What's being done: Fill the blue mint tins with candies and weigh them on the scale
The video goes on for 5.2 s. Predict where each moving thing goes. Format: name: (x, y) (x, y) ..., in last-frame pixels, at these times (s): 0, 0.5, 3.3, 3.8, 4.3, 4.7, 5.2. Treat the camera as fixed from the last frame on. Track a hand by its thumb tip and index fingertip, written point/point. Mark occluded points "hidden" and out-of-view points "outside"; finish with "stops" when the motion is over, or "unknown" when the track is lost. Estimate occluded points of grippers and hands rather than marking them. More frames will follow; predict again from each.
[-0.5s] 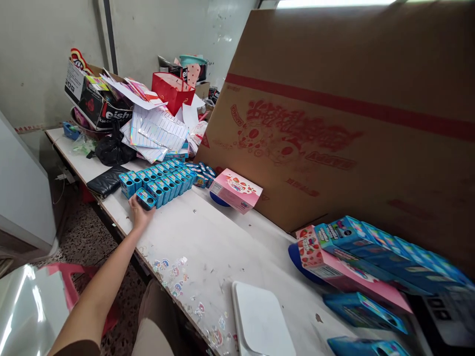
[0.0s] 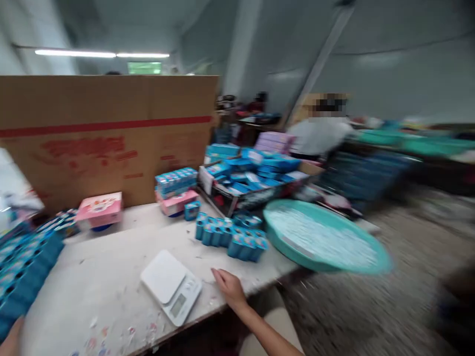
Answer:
right hand: (212, 272)/(211, 269) (320, 224)/(324, 242) (285, 288)/(281, 279) (261, 287)/(255, 280) (257, 267)/(252, 261) (262, 274)/(256, 267) (253, 280)/(245, 278)

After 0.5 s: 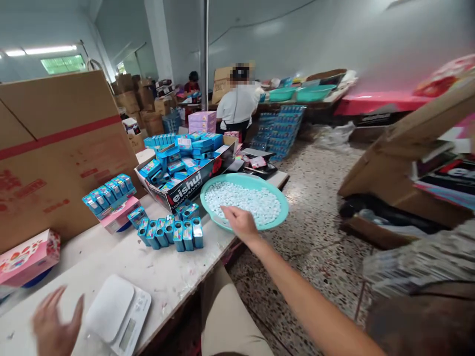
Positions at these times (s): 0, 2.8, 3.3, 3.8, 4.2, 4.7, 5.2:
blue mint tin: hidden (104, 308) (102, 311) (102, 311) (102, 311) (101, 309) (154, 292)
left hand: (81, 297)/(76, 280) (103, 316)/(92, 310) outside outside outside (105, 313)/(91, 307) (145, 304)/(155, 281)
right hand: (223, 208)/(230, 222) (197, 290)/(194, 280) (188, 290)/(185, 284) (183, 271)/(180, 265) (189, 275)/(187, 268) (183, 285)/(180, 283) (172, 264)/(160, 264)

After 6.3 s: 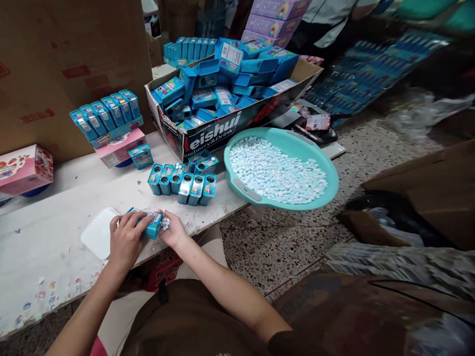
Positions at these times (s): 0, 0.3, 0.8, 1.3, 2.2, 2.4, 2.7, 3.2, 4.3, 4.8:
blue mint tin: (147, 223) (148, 224) (101, 230) (82, 245) (113, 234) (116, 235) (72, 240) (90, 234) stops
handful of white mint candies: (165, 223) (165, 221) (167, 222) (171, 225) (166, 222) (170, 223) (175, 223) (183, 225) (190, 225) (180, 221)
left hand: (141, 228)/(153, 216) (140, 231)/(153, 218) (114, 235)/(100, 228) (94, 248)/(84, 240) (122, 235)/(110, 224) (125, 233)/(110, 223) (92, 239)/(69, 233) (102, 235)/(86, 230) unknown
right hand: (163, 210)/(159, 209) (162, 210)/(160, 210) (166, 210)/(165, 209) (168, 211)/(170, 215) (160, 205)/(163, 213) (163, 206)/(167, 214) (170, 210)/(172, 216) (180, 211)/(182, 218) (186, 211)/(190, 219) (176, 210)/(177, 213)

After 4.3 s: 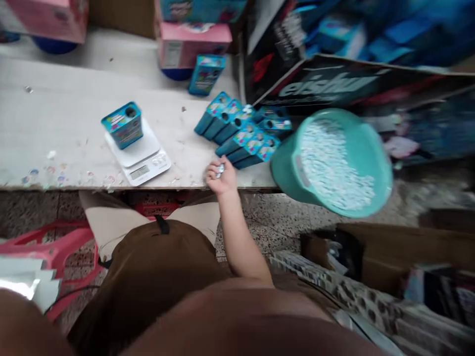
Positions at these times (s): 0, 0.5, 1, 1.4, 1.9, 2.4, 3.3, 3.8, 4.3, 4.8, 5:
blue mint tin: (123, 126) (123, 126) (188, 131) (199, 124) (200, 122) (199, 120) (121, 118) (121, 123) (105, 122) (57, 150) (54, 149)
handful of white mint candies: (220, 171) (214, 163) (206, 153) (199, 145) (201, 145) (198, 142) (207, 154) (207, 155) (207, 159) stops
right hand: (223, 157)/(226, 165) (215, 150)/(219, 152) unknown

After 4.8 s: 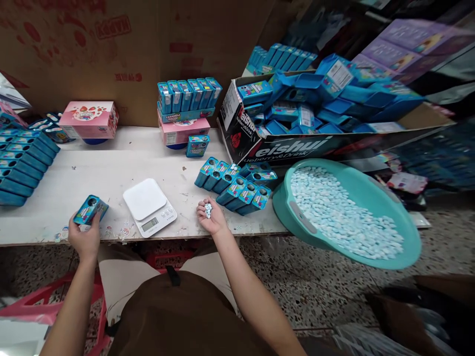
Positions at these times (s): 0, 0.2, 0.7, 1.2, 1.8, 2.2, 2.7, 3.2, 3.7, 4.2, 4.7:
left hand: (100, 213)/(81, 211) (100, 225)/(65, 220) (157, 254)/(158, 239) (100, 246)/(86, 235) (91, 213)/(87, 208) (91, 214)/(89, 211) (158, 244)/(155, 239) (178, 239)/(171, 234) (173, 235)/(172, 236) (187, 258)/(184, 250) (178, 242)/(175, 236)

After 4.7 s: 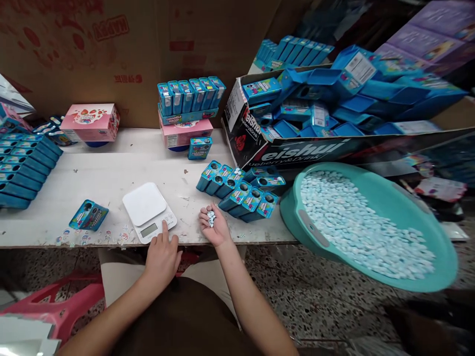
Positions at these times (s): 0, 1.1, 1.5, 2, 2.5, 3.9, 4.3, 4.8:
blue mint tin: (88, 216) (88, 216) (88, 216) (88, 216) (88, 216) (88, 216) (91, 214) (93, 193)
left hand: (177, 249)/(174, 243) (181, 252)/(174, 241) (176, 239)/(173, 234) (183, 286)/(181, 279) (179, 289)/(178, 278) (21, 206)/outside (96, 218)/(72, 201) (101, 200)/(83, 188)

